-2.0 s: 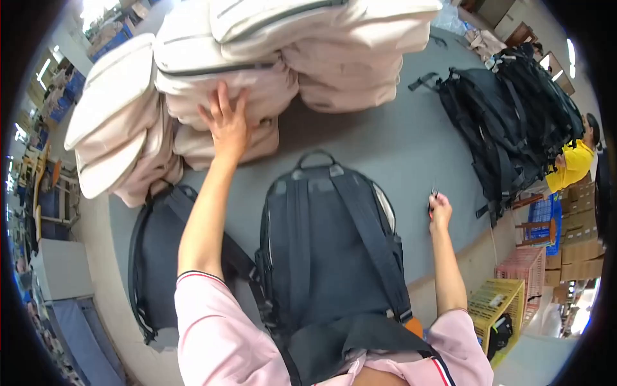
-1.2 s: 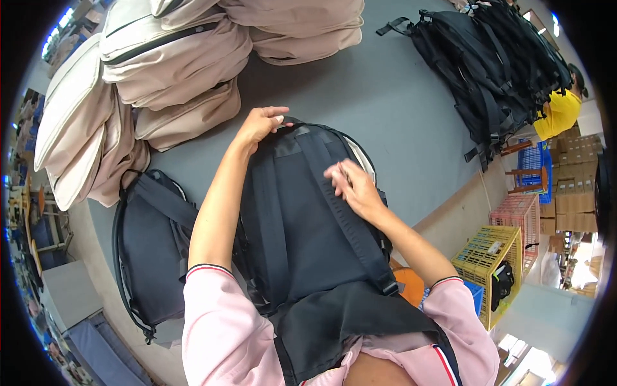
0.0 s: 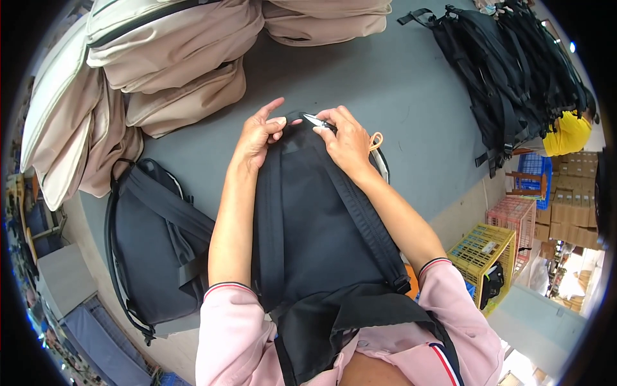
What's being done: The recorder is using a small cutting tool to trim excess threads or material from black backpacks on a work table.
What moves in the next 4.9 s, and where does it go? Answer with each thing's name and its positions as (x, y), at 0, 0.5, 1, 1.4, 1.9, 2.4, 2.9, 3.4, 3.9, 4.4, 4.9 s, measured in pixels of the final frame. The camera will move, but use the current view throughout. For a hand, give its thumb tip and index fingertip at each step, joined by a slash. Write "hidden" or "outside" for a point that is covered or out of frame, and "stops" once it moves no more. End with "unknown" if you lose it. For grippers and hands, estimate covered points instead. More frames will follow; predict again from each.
black backpack: (323, 214) (311, 204) (314, 205) (315, 204) (310, 202) stops
thread snips with orange cord: (320, 123) (317, 106) (317, 105) (312, 109) (280, 92) (282, 93) (269, 106) (273, 112) (268, 106) (288, 101) (275, 113)
left hand: (287, 122)/(282, 102) (280, 115)/(283, 96) (290, 95)/(293, 103) (289, 94)/(292, 103) (252, 114)/(257, 106) (274, 121)/(257, 118) (271, 121)/(257, 118) (271, 121)/(256, 117) (271, 121)/(250, 114) stops
right hand: (317, 129)/(320, 120) (309, 111)/(313, 102) (306, 114)/(306, 115) (318, 114)/(316, 103) (276, 101)/(274, 87) (280, 98)/(282, 92) (271, 108)/(268, 100) (271, 121)/(277, 117) (273, 110)/(272, 102) (284, 109)/(289, 99) (280, 117)/(278, 108)

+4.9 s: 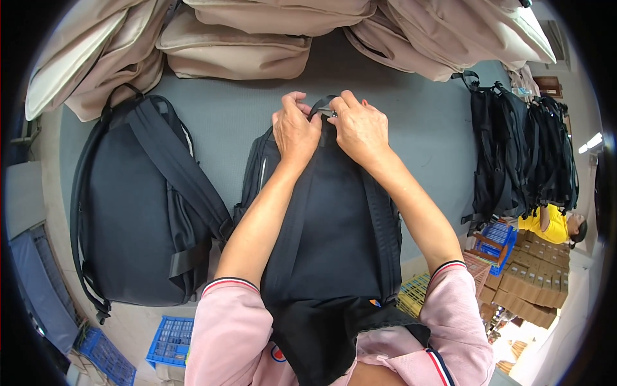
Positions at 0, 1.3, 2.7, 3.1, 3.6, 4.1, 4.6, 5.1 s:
black backpack: (331, 214) (329, 212) (326, 212) (325, 217) (327, 219) (331, 217) (340, 230) (350, 230)
thread snips with orange cord: (331, 112) (340, 108) (384, 171) (373, 180) (371, 190) (390, 198) (403, 205) (424, 182)
left hand: (317, 115)/(301, 97) (313, 116)/(314, 113) (287, 117)/(286, 101) (298, 153)/(280, 130) (309, 128)/(301, 113) (331, 111)/(321, 122) (348, 126)/(336, 139) (291, 113)/(276, 92)
right hand: (333, 118)/(336, 109) (338, 115)/(343, 103) (367, 168)/(380, 168) (357, 183)/(370, 180) (355, 191)/(371, 190) (371, 196)/(375, 191) (386, 212)/(379, 198) (418, 183)/(401, 183)

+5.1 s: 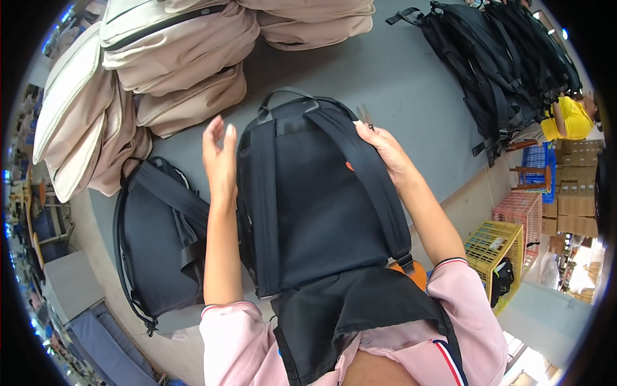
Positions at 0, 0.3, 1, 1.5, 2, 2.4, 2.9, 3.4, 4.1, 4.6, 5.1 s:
black backpack: (318, 195) (312, 197) (313, 180) (309, 159) (313, 196) (316, 192) (317, 216) (317, 210) (317, 210) (317, 205) (318, 204)
thread snips with orange cord: (368, 124) (407, 194) (357, 97) (371, 102) (344, 183) (421, 161) (284, 172) (317, 172) (337, 241) (327, 221) (322, 224)
left hand: (233, 127)/(221, 117) (279, 263)/(269, 252) (255, 155)/(254, 150) (230, 91)/(248, 93) (243, 86)/(248, 83) (249, 123)/(250, 122) (245, 151)/(263, 159) (299, 234)/(287, 222) (308, 233)/(291, 227) stops
right hand: (359, 126)/(350, 135) (397, 221)/(375, 193) (337, 105)/(352, 112) (355, 111)/(355, 110) (337, 199)/(347, 194) (404, 155)/(403, 146) (270, 185)/(288, 192) (304, 183)/(302, 189) (316, 244)/(316, 247) (327, 229)/(326, 217) (325, 230)/(324, 218)

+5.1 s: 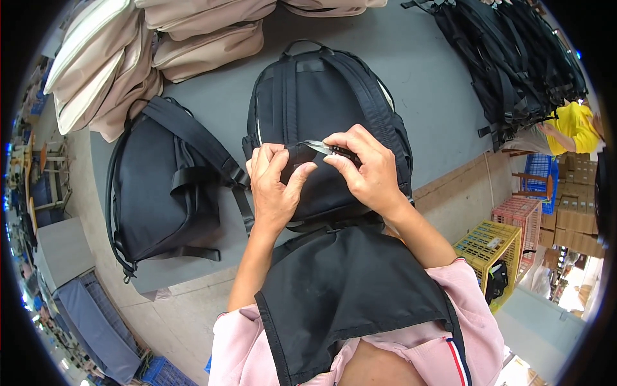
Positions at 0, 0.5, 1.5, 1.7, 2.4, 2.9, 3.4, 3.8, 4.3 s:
black backpack: (326, 133) (326, 131) (329, 133) (341, 130) (359, 128) (337, 133) (338, 131) (337, 131) (330, 136)
thread snips with orange cord: (330, 150) (324, 147) (317, 153) (326, 143) (353, 111) (334, 162) (331, 161) (329, 163) (337, 158)
left hand: (314, 167)/(293, 157) (312, 165)/(297, 154) (279, 191)/(273, 179) (290, 188)/(270, 182) (333, 179)/(322, 166) (272, 155)/(302, 162) (275, 159)/(302, 165) (277, 160)/(302, 168) (250, 147)/(278, 143)
right hand: (332, 156)/(332, 142) (324, 154)/(327, 141) (303, 151)/(288, 157) (306, 145)/(305, 141) (343, 99)/(316, 106) (335, 170)/(334, 153) (335, 167)/(330, 154) (334, 168)/(329, 155) (340, 166)/(337, 155)

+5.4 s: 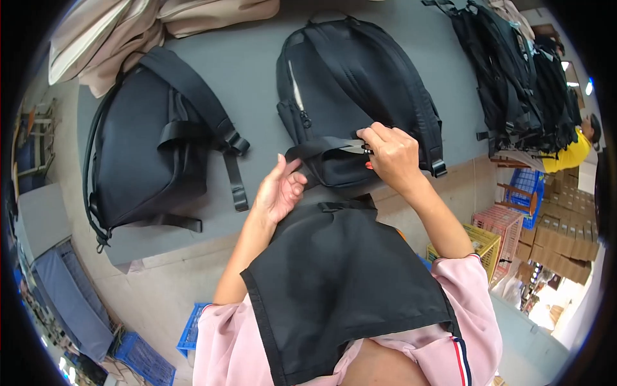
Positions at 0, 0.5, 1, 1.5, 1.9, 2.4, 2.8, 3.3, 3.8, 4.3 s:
black backpack: (355, 98) (374, 101) (370, 96) stops
thread snips with orange cord: (361, 147) (392, 144) (348, 136) (360, 147) (360, 152) (351, 152) (364, 141) (342, 187) (364, 166) (366, 166)
left hand: (279, 154)/(302, 161) (178, 106)/(206, 90) (347, 161)/(331, 143) (324, 145)/(325, 144) (323, 147)/(324, 145) (322, 147)/(323, 147) (318, 150)/(322, 146) (322, 155)/(324, 137) (321, 148)/(324, 157) (323, 147)/(326, 155)
right hand: (371, 144)/(368, 141) (386, 143)/(380, 128) (329, 134)/(330, 130) (358, 152)/(362, 139) (357, 157)/(363, 145) (351, 159)/(356, 148) (363, 149)/(365, 137) (346, 181)/(338, 162) (356, 172)/(363, 155) (359, 171)/(366, 156)

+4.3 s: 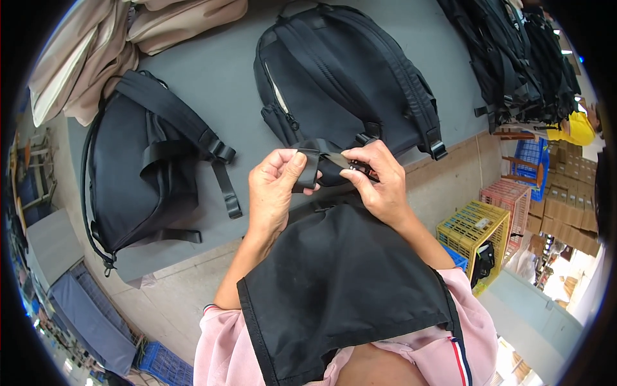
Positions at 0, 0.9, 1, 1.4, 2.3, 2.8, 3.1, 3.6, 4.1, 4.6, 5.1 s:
black backpack: (341, 87) (340, 89) (341, 89) (340, 89) (350, 99) (392, 89) (370, 96) (362, 102) stops
thread snips with orange cord: (351, 164) (349, 170) (348, 170) (346, 171) (386, 167) (422, 172) (404, 182) (408, 174) (416, 168) (388, 161) (401, 156)
left hand: (302, 150)/(308, 157) (306, 155)/(313, 163) (307, 155)/(314, 164) (306, 156)/(310, 160) (317, 166)/(320, 154) (409, 113)/(405, 119) (384, 124)/(382, 136) (381, 138)/(376, 148) stops
right hand: (345, 169)/(349, 153) (342, 175)/(346, 157) (340, 176)/(345, 157) (342, 174)/(345, 157) (372, 163)/(381, 145) (392, 165)/(415, 153) (383, 177)/(401, 162) (413, 183)/(416, 166) (407, 177)/(407, 159) (386, 171)/(391, 165) (395, 164)/(394, 152)

